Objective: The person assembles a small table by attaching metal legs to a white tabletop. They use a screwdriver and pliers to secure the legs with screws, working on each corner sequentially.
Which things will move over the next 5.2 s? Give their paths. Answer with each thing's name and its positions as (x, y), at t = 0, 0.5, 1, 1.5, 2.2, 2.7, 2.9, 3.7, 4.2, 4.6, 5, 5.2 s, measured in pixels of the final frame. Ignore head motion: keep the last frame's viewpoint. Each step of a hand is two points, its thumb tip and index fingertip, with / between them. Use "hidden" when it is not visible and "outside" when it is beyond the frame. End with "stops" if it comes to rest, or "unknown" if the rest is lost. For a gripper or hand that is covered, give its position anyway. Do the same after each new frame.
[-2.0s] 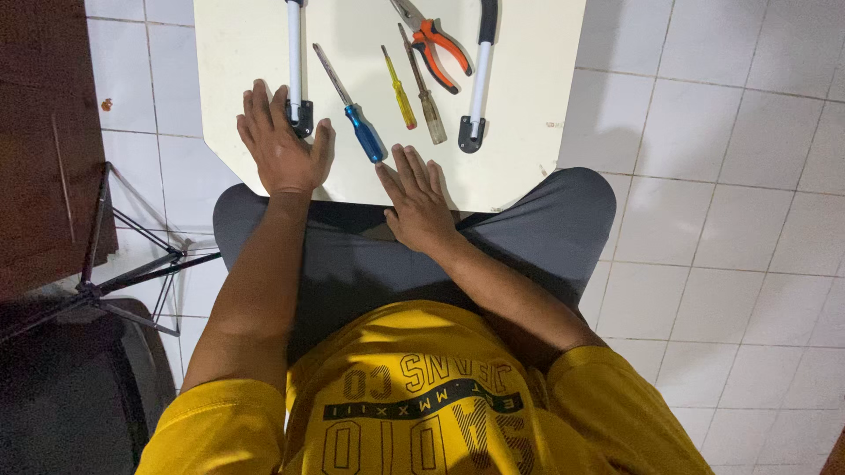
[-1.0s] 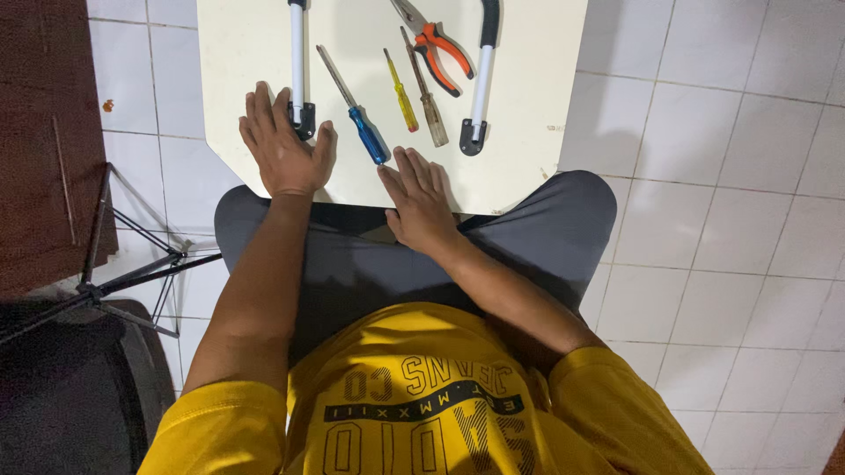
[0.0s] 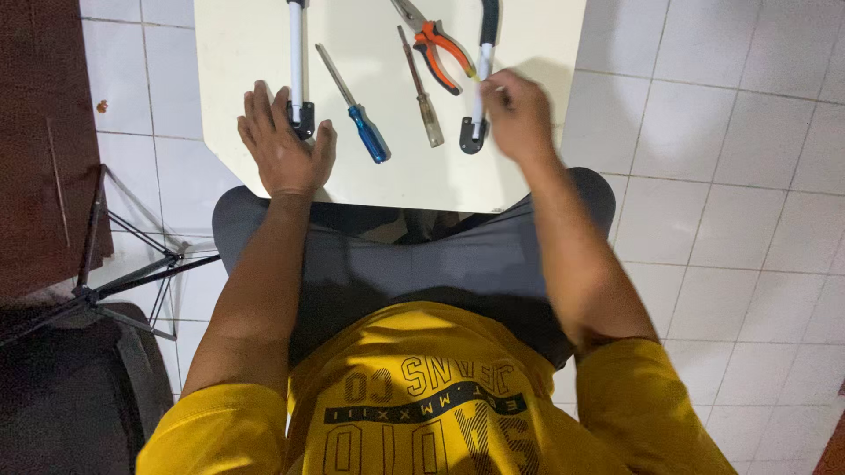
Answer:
yellow screwdriver: (478, 79) (514, 128) (507, 119) hidden hidden (479, 117) hidden hidden hidden hidden hidden hidden
right hand: (485, 89)/(482, 94) (515, 129)/(520, 130) (509, 122)/(514, 119) (495, 120)/(499, 112) (494, 113)/(501, 105) (494, 108)/(505, 98) (494, 111)/(498, 100) (485, 119)/(485, 112) (493, 137)/(505, 136) (498, 141)/(510, 135) (499, 141)/(507, 136) (493, 122)/(498, 117)

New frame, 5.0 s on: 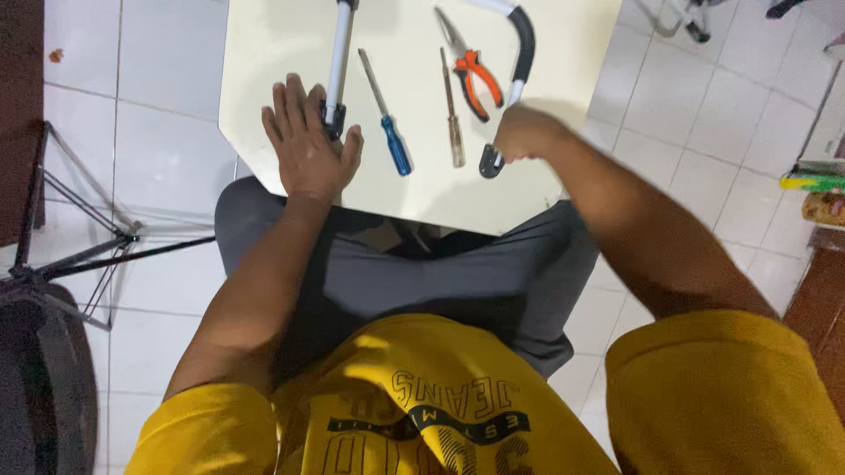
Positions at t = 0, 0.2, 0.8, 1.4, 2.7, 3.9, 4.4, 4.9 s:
yellow screwdriver: hidden hidden hidden (472, 132) (466, 112) stops
U-shaped metal table leg: (488, 4) (488, 4) (488, 4) (488, 4) (526, 65) (440, 98) (424, 206) (431, 115)
right hand: (512, 162)/(520, 157) (511, 143)/(514, 139) (520, 151)/(517, 141) (489, 117)/(479, 106) (498, 106)/(505, 121) (504, 155)/(516, 145) (509, 182)/(521, 157) (504, 157)/(507, 151)

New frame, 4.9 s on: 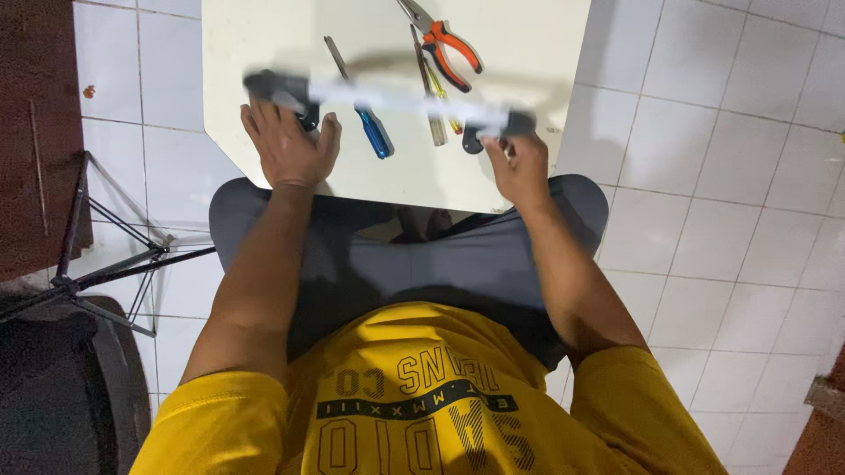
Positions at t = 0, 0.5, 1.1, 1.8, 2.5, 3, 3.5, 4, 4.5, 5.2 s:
U-shaped metal table leg: (396, 102) (502, 33) outside stops
left hand: (332, 123)/(290, 89) (328, 123)/(288, 83) (319, 116)/(289, 84) (320, 115)/(291, 85) (321, 116)/(291, 84) (341, 138)/(267, 91) (338, 138)/(256, 92) (304, 121)/(223, 67) (367, 162)/(281, 115) (358, 153)/(274, 122)
right hand: (484, 140)/(487, 134) (482, 101)/(494, 114) (521, 89)/(515, 109) (515, 91)/(506, 99) (512, 93)/(505, 106) (524, 97)/(522, 102) (529, 102)/(577, 94) (499, 121)/(553, 108) (499, 125)/(557, 113) (501, 116)/(546, 109)

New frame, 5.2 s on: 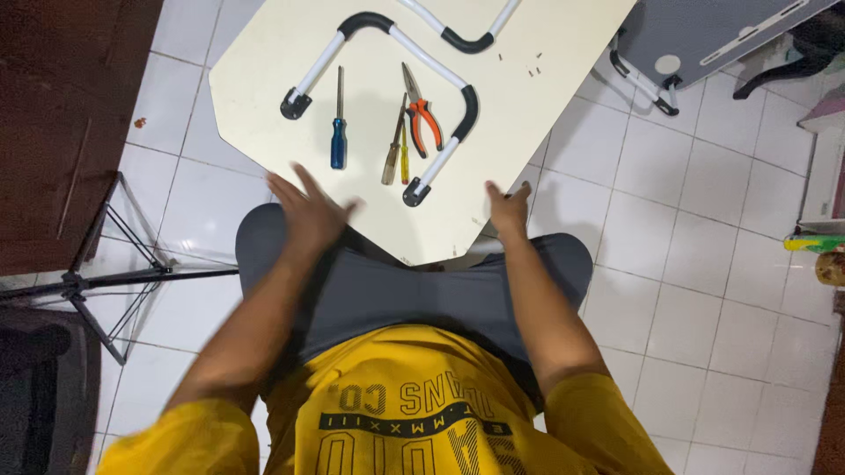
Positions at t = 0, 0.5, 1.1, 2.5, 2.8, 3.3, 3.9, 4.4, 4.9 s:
yellow screwdriver: (404, 154) (404, 154) (404, 154) (369, 127) (388, 160) (405, 216) (410, 213) (393, 201) (409, 190)
left hand: (359, 200)/(291, 165) (367, 214)/(295, 161) (325, 177)/(265, 118) (350, 191)/(345, 172) (354, 189)/(346, 174) (371, 203)/(361, 184) (373, 194)/(366, 178) (373, 191)/(365, 175) (371, 200)/(358, 168)
right hand: (488, 186)/(527, 186) (488, 180)/(484, 190) (448, 203)/(449, 228) (360, 146)/(375, 151) (391, 176)/(394, 182) (416, 223)/(416, 223) (409, 220)/(414, 213) (395, 215)/(401, 211) (409, 200)/(413, 190)

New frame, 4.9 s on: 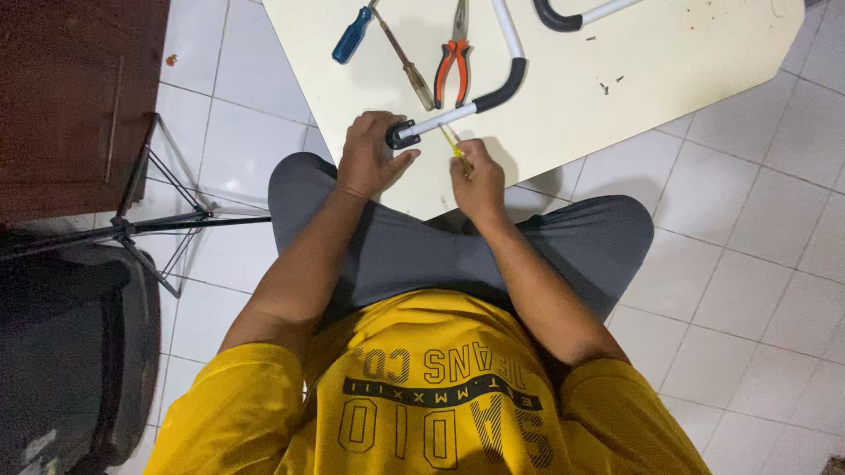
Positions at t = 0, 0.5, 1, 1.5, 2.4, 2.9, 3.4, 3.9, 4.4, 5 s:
yellow screwdriver: (456, 148) (483, 65) (460, 62) stops
clear-handled screwdriver: (405, 62) (405, 62) (409, 60) (459, 105) (448, 174) (442, 179) (452, 164) (461, 125) (429, 142) (430, 145)
left hand: (414, 157)/(401, 120) (393, 126)/(346, 79) (391, 122)/(346, 79) (395, 130)/(384, 97) (399, 149)/(399, 126) (398, 146)/(397, 123) (397, 147)/(395, 123) stops
right hand: (455, 158)/(459, 147) (481, 93)/(483, 70) (410, 77)/(419, 74) (465, 124)/(472, 121) (457, 187)/(458, 189) (447, 191)/(442, 196) (459, 181)/(463, 174) (466, 140)/(465, 126) (439, 145)/(440, 147) (443, 151)/(441, 150)

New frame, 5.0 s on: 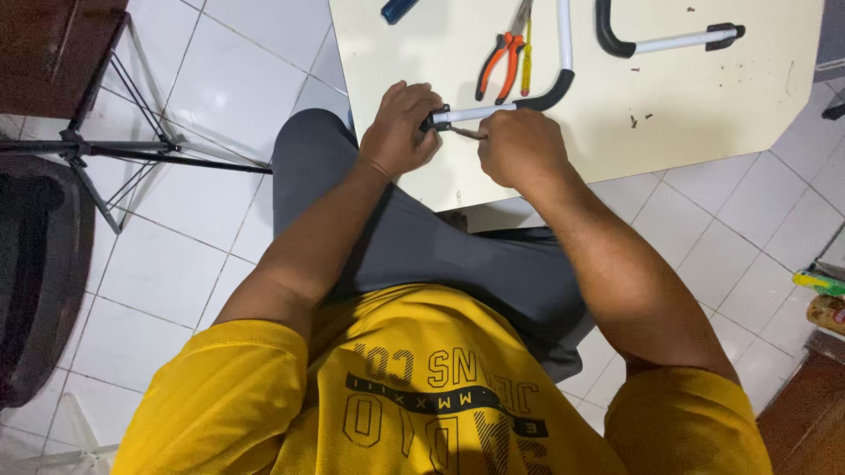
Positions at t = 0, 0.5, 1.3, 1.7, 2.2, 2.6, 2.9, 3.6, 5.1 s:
clear-handled screwdriver: (473, 135) (473, 135) (462, 134) (448, 129) (532, 120) (545, 33) (480, 43) stops
orange-handled pliers: (510, 44) (510, 44) (510, 44) (510, 44) (510, 44) (510, 44) (496, 42) (491, 151) (444, 179)
left hand: (431, 134)/(438, 105) (431, 134)/(438, 103) (431, 134)/(437, 104) (428, 133)/(436, 103) (428, 131)/(435, 102) (424, 129)/(430, 98) (424, 134)/(431, 104) (384, 79)/(363, 42) (421, 131)/(426, 100)
right hand: (491, 145)/(487, 143) (489, 144)/(488, 141) (479, 151)/(478, 146) (463, 148)/(465, 151) (531, 140)/(525, 129) (530, 76)/(535, 44) (466, 61)/(507, 54) (489, 165)/(479, 153) (446, 186)/(430, 185)

